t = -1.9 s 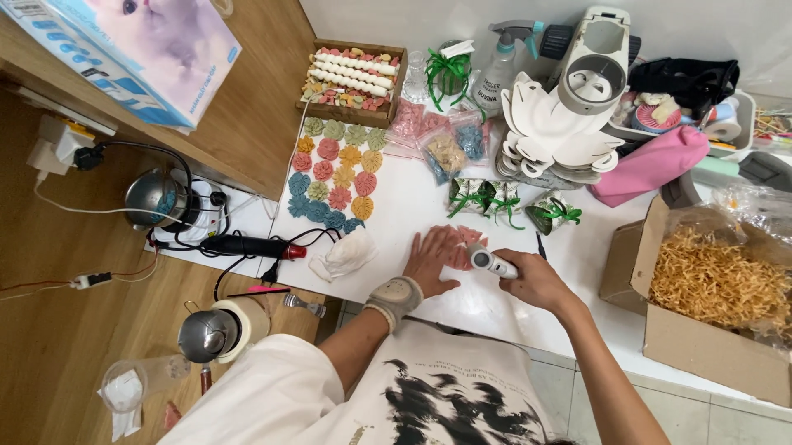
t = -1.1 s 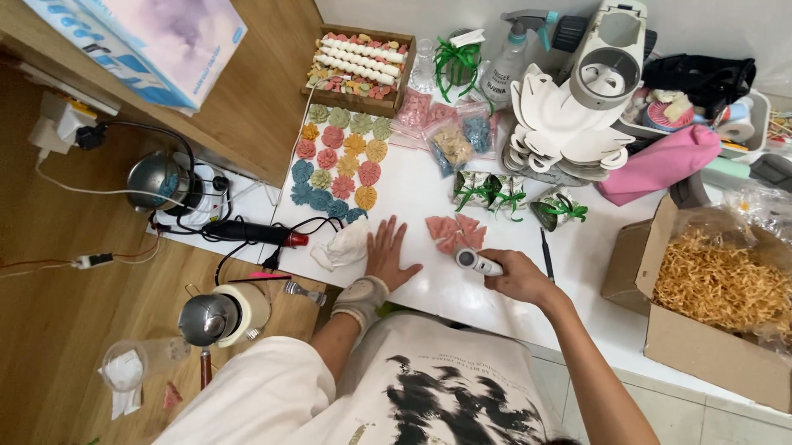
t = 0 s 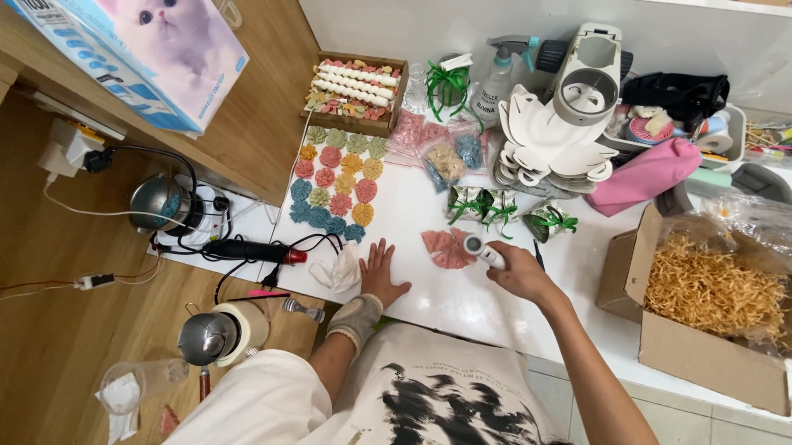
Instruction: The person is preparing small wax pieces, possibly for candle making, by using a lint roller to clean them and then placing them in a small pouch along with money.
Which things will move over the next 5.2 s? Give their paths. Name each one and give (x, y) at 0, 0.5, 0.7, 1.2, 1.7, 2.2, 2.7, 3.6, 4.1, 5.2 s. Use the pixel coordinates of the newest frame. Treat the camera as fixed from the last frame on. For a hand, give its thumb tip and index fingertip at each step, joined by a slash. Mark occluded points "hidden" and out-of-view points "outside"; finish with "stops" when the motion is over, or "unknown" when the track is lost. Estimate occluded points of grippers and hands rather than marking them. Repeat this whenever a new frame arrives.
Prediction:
small white handheld fan: (484, 252) (480, 255) (468, 260) (456, 253) (459, 254) (460, 257) (460, 262) (468, 261) (478, 254) (449, 260)
right hand: (490, 275)/(485, 252) (484, 280)/(481, 258) (475, 283)/(467, 260) (466, 277)/(456, 251) (469, 277)/(458, 254) (470, 278)/(460, 250) (472, 283)/(460, 259) (483, 283)/(468, 257) (490, 276)/(480, 250) (468, 280)/(449, 250)

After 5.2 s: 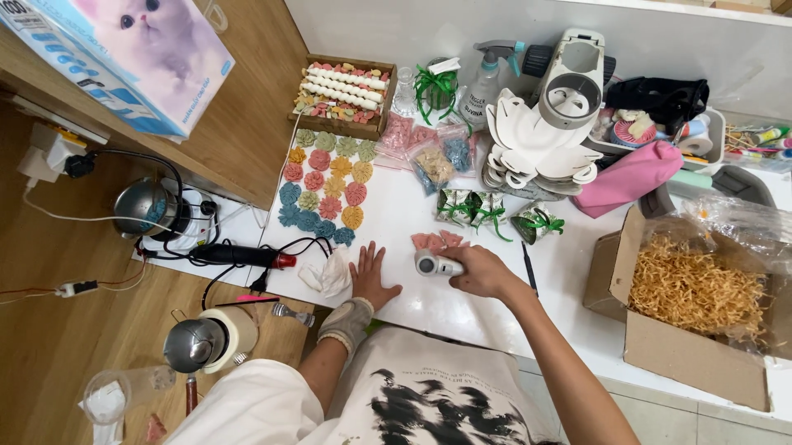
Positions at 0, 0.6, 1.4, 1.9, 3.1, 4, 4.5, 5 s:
small white handheld fan: (438, 265) (438, 254) (452, 268) (452, 266) (445, 261) (458, 262) (437, 261) (440, 263)
right hand: (456, 285)/(438, 254) (454, 275)/(443, 251) (471, 288)/(456, 263) (472, 287)/(457, 262) (460, 283)/(450, 258) (475, 286)/(461, 260) (451, 285)/(439, 259) (456, 284)/(440, 258)

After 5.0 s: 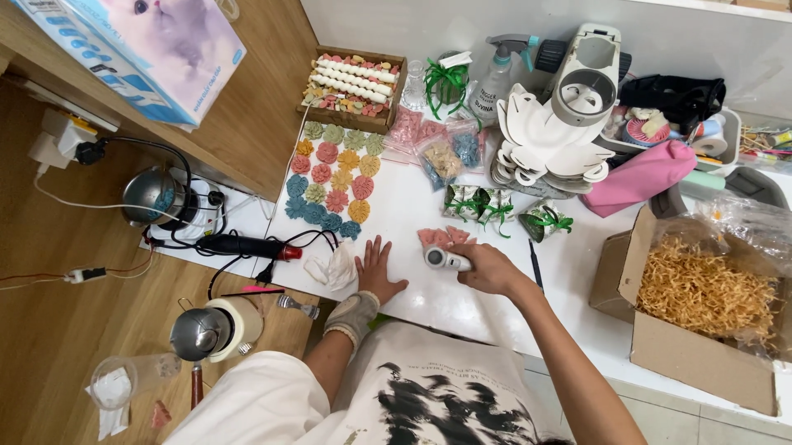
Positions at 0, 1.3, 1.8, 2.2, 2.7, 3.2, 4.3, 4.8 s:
small white handheld fan: (447, 260) (447, 266) (437, 256) (454, 258) (477, 265) (454, 269) (469, 256) (463, 260)
right hand: (462, 281)/(446, 254) (465, 285)/(450, 259) (454, 275)/(441, 250) (468, 278)/(455, 253) (490, 285)/(477, 261) (469, 287)/(455, 262) (481, 278)/(471, 252) (477, 283)/(469, 258)

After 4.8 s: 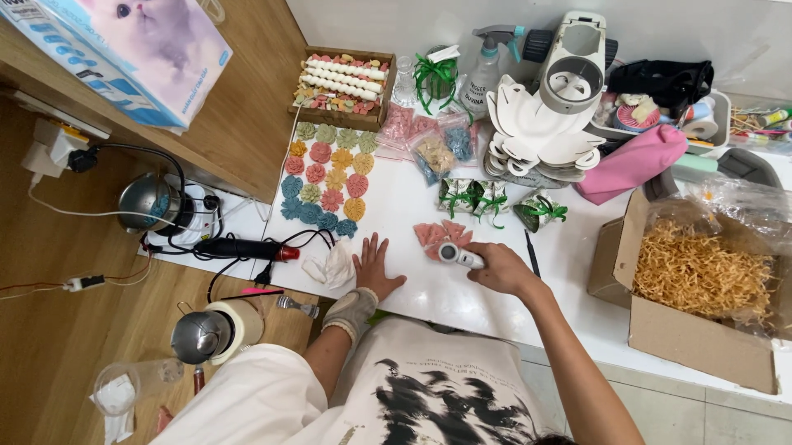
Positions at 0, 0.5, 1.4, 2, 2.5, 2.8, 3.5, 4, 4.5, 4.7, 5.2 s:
small white handheld fan: (459, 256) (430, 250) (499, 251) (498, 262) (495, 264) (485, 259) (435, 248) (464, 251) (482, 255) (477, 250) (471, 243)
left hand: (405, 281)/(385, 240) (405, 281)/(385, 240) (470, 265)/(480, 235) (462, 256)/(464, 222) (472, 254)/(475, 222) (461, 253)/(461, 220) (423, 272)/(402, 230) stops
right hand: (473, 278)/(465, 254) (445, 267)/(433, 244) (507, 276)/(501, 250) (507, 286)/(501, 260) (505, 287)/(498, 261) (492, 282)/(485, 256) (447, 265)/(436, 238) (476, 269)/(466, 249) (492, 274)/(484, 251) (485, 274)/(479, 250) (478, 268)/(471, 245)

